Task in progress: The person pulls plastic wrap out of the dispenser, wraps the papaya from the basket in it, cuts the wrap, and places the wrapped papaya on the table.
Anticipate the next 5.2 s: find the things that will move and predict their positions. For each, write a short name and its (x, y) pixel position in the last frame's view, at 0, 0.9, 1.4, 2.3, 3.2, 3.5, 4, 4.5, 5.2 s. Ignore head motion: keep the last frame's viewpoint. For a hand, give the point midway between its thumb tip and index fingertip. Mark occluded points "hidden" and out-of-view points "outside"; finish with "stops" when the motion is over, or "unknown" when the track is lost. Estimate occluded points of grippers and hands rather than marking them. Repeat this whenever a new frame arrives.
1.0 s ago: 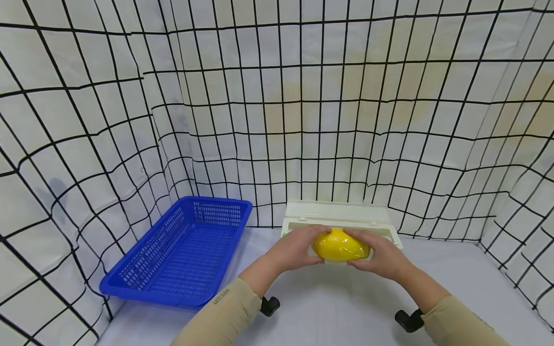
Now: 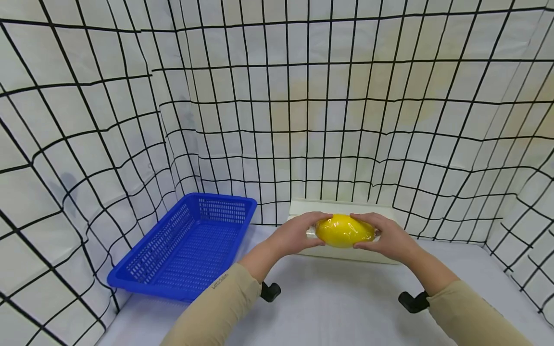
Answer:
yellow papaya: (344, 231) (344, 213) (346, 206) (347, 225) (345, 258) (344, 259) (344, 254) (344, 250) (346, 247)
clear plastic wrap sheet: (344, 231) (344, 216) (346, 212) (347, 225) (345, 254) (344, 255) (344, 251) (344, 248) (346, 246)
left hand: (318, 229) (319, 211) (320, 203) (320, 220) (327, 256) (326, 258) (326, 252) (326, 243) (323, 247)
right hand: (340, 231) (342, 212) (344, 205) (346, 221) (342, 251) (341, 249) (341, 253) (338, 252) (337, 245)

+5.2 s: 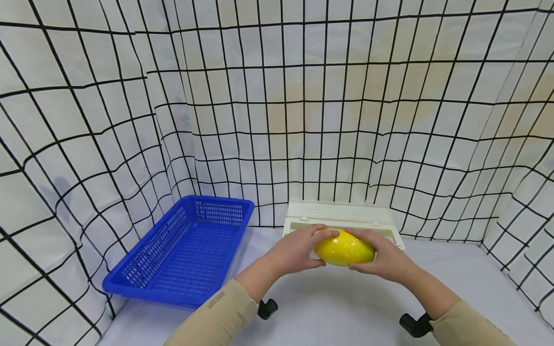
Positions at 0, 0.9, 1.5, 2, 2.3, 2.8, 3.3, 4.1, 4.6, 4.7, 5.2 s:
yellow papaya: (344, 248) (340, 244) (342, 230) (344, 217) (346, 209) (345, 226) (344, 253) (342, 251) (340, 246) (341, 245) (340, 252)
clear plastic wrap sheet: (344, 247) (340, 244) (342, 230) (344, 219) (345, 214) (345, 226) (344, 250) (342, 249) (340, 245) (341, 244) (340, 251)
left hand: (321, 249) (319, 240) (317, 229) (319, 215) (319, 208) (318, 222) (318, 247) (321, 252) (320, 245) (319, 245) (312, 251)
right hand: (334, 246) (338, 246) (341, 234) (344, 220) (346, 212) (344, 226) (341, 251) (343, 245) (342, 251) (343, 251) (341, 255)

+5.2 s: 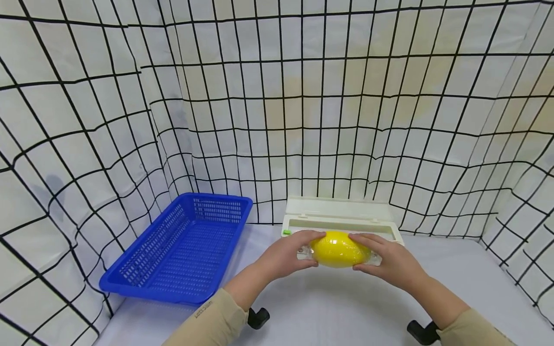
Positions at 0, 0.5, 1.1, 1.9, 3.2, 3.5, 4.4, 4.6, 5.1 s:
yellow papaya: (339, 250) (336, 262) (335, 258) (341, 225) (338, 271) (337, 274) stops
clear plastic wrap sheet: (339, 248) (334, 255) (336, 250) (342, 225) (343, 268) (343, 268) (340, 269) (327, 263) (327, 263)
left hand: (311, 248) (310, 258) (310, 252) (310, 217) (309, 266) (310, 269) (304, 265) (299, 261) (277, 231)
right hand: (340, 252) (336, 264) (335, 259) (344, 221) (338, 267) (336, 273) (341, 271) (342, 270) (334, 251)

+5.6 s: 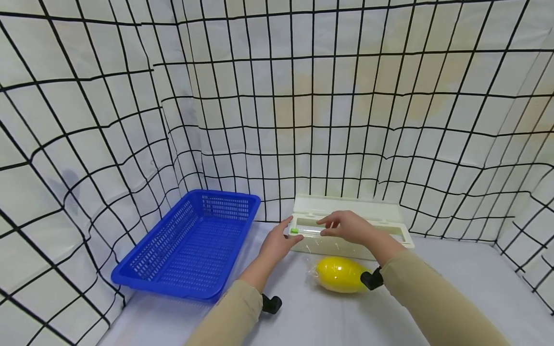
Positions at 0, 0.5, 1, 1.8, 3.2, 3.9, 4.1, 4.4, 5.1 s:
green slide cutter: (294, 231) (294, 231) (293, 231) (302, 232) (345, 236) (347, 235) (348, 236) (351, 236) (381, 239)
right hand: (308, 230) (289, 230) (285, 232) (294, 233) (336, 237) (338, 237) (340, 236) (342, 237) (371, 239)

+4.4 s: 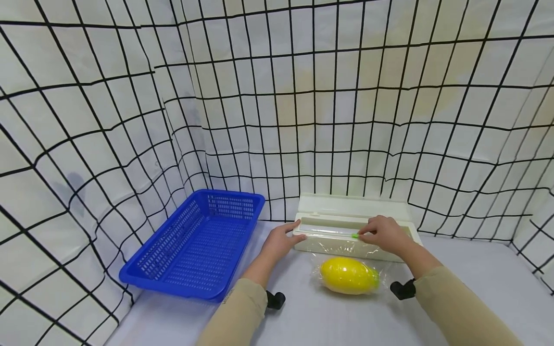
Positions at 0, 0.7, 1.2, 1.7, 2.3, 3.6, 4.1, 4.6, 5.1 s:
green slide cutter: (356, 235) (387, 239) (388, 239) (387, 238) (389, 240) (414, 242) stops
right hand: (347, 236) (377, 239) (379, 240) (376, 239) (379, 241) (386, 243) (385, 245) (387, 248) (390, 251)

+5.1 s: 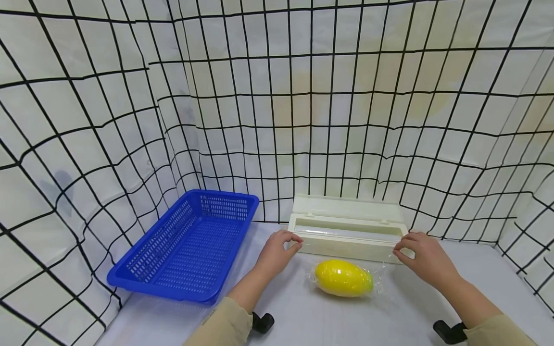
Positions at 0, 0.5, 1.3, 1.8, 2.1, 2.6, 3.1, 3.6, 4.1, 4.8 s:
yellow papaya: (344, 279) (343, 286) (343, 289) (343, 289) (343, 289) (343, 289) (343, 289) (344, 288) (341, 290) (338, 287)
clear plastic wrap sheet: (345, 269) (345, 278) (346, 290) (346, 290) (346, 287) (346, 287) (346, 287) (344, 288) (337, 291) (337, 288)
left hand: (292, 242) (290, 249) (287, 275) (287, 277) (284, 269) (288, 258) (312, 258) (317, 271) (310, 278) (304, 274)
right hand: (383, 253) (388, 262) (391, 306) (384, 310) (387, 306) (389, 287) (359, 291) (354, 296) (349, 280) (351, 272)

